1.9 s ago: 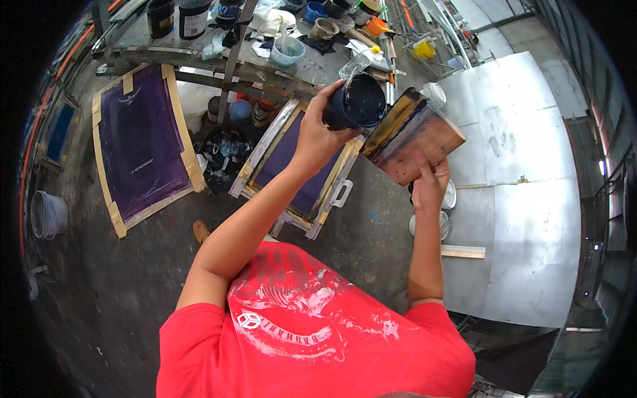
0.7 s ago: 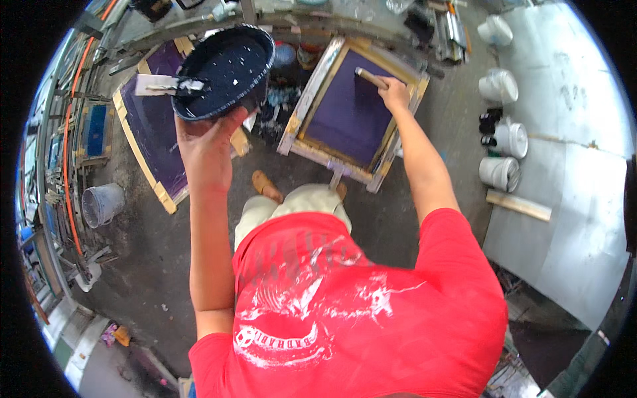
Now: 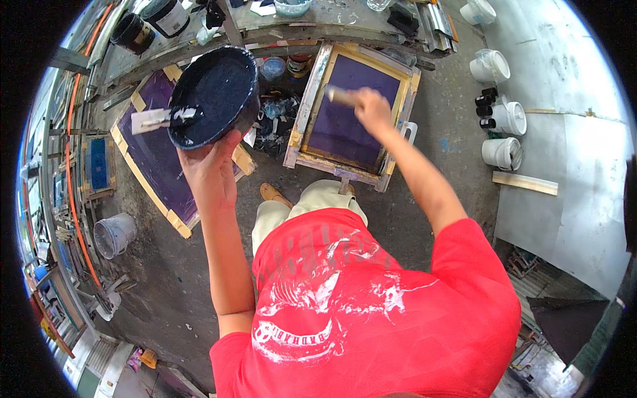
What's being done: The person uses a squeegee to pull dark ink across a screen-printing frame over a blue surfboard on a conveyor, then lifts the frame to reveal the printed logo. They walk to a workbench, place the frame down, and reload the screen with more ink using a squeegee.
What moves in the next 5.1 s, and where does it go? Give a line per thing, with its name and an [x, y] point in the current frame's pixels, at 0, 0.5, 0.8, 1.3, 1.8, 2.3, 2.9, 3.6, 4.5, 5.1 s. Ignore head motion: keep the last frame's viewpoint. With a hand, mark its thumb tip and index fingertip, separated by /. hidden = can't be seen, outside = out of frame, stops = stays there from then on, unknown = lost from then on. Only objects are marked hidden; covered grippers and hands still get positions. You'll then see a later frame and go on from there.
dark blue ink tub with spatula: [214, 98] [201, 118] [221, 111] [210, 138] [227, 141] [237, 181] [379, 115] [439, 141] [334, 8] [337, 3]
wooden-handled squeegee: [343, 98] [326, 153] [328, 138] [382, 150] [381, 144] [378, 131] [443, 107] [496, 139] [447, 171] [436, 162]
left hand: [231, 137]/[194, 111] [221, 153]/[183, 131] [235, 146]/[196, 118] [224, 163]/[188, 137] [234, 166]/[199, 139] [248, 207]/[216, 183] [380, 134]/[349, 99] [426, 151]/[394, 122] [342, 25]/[307, 14] [354, 108]/[348, 102]
right hand: [358, 109]/[351, 99] [331, 158]/[324, 145] [327, 146]/[317, 145] [386, 156]/[371, 158] [385, 156]/[378, 155] [377, 122]/[373, 125] [439, 131]/[449, 108] [493, 155]/[492, 141] [470, 179]/[457, 170] [456, 170]/[445, 165]

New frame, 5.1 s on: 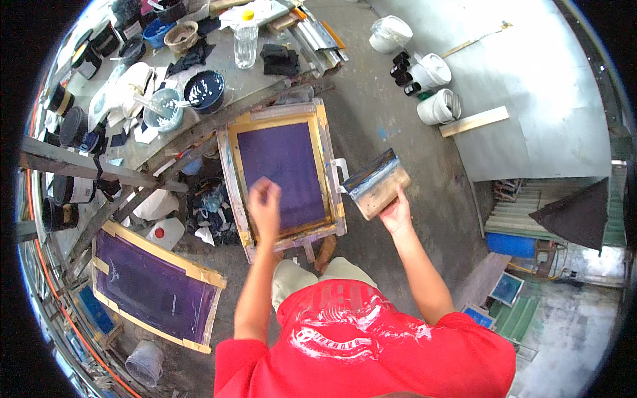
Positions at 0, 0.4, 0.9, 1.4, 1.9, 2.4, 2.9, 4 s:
wooden-handled squeegee: [377, 184] [376, 149] [392, 120] [333, 88] [318, 61] [326, 40] [321, 40] [323, 34]
metal-handled squeegee: [318, 35] [318, 35] [318, 35] [318, 35] [319, 14] [271, 0] outside outside
left hand: [277, 185]/[269, 180] [366, 178]/[368, 175] [353, 142]/[356, 134] [294, 109]/[295, 98] [287, 79]/[291, 75] [290, 55]/[290, 58] [288, 53]/[282, 62] [380, 143]/[372, 153]
right hand: [399, 183]/[387, 180] [392, 167]/[388, 160] [407, 174]/[398, 169] [333, 59]/[328, 62] [327, 27]/[323, 28] [273, 13]/[274, 21] [300, 2]/[296, 10] outside

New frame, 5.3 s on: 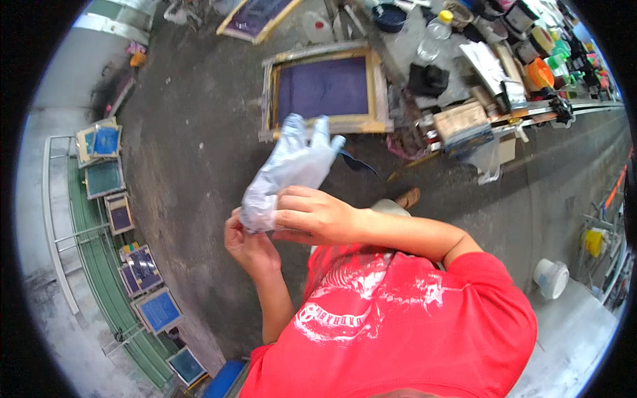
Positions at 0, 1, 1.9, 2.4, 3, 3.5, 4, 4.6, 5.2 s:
translucent plastic glove: [289, 169] [185, 144] [186, 103] [185, 84] [238, 41] [268, 48] [303, 31] [289, 17] outside
dark navy cloth: [356, 162] [449, 75] [455, 71] [455, 71] [455, 71] [455, 71] hidden hidden hidden
left hand: [258, 220]/[248, 216] [167, 156]/[167, 152] [172, 111]/[171, 115] [184, 89]/[183, 89] [227, 48]/[227, 45] [245, 57]/[248, 53] [247, 46]/[249, 43] [241, 40]/[242, 37] outside
right hand: [292, 233]/[282, 220] [469, 75]/[475, 70] [188, 114]/[187, 111] [199, 88]/[204, 82] [240, 57]/[243, 54] [280, 64]/[287, 60] [289, 63]/[300, 53] [308, 11]/[330, 9] outside

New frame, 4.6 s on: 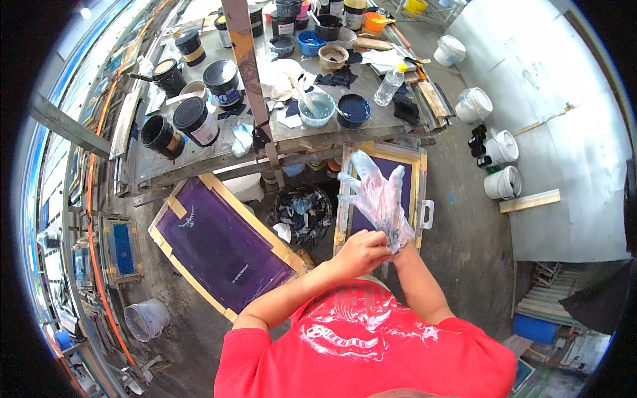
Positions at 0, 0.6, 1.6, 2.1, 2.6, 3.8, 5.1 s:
translucent plastic glove: [378, 199] [323, 76] [319, 43] [382, 44] [412, 194] [277, 192] [403, 226]
white rag: [289, 76] [305, 71] [294, 44] [340, 27] [370, 172] [229, 204] hidden
open black bucket: [162, 137] [162, 137] [162, 137] [162, 137] [162, 137] [223, 250] [342, 239]
left hand: [383, 262]/[390, 256] [285, 78]/[245, 67] [290, 85]/[268, 69] [285, 83]/[267, 65] [176, 146]/[142, 156] [245, 263]/[207, 250] [354, 260]/[329, 226]
right hand: [404, 170]/[363, 159] [297, 75]/[308, 73] [294, 38]/[296, 38] [365, 8]/[359, 20] [393, 160]/[386, 157] [249, 196]/[242, 190] [378, 237]/[362, 224]

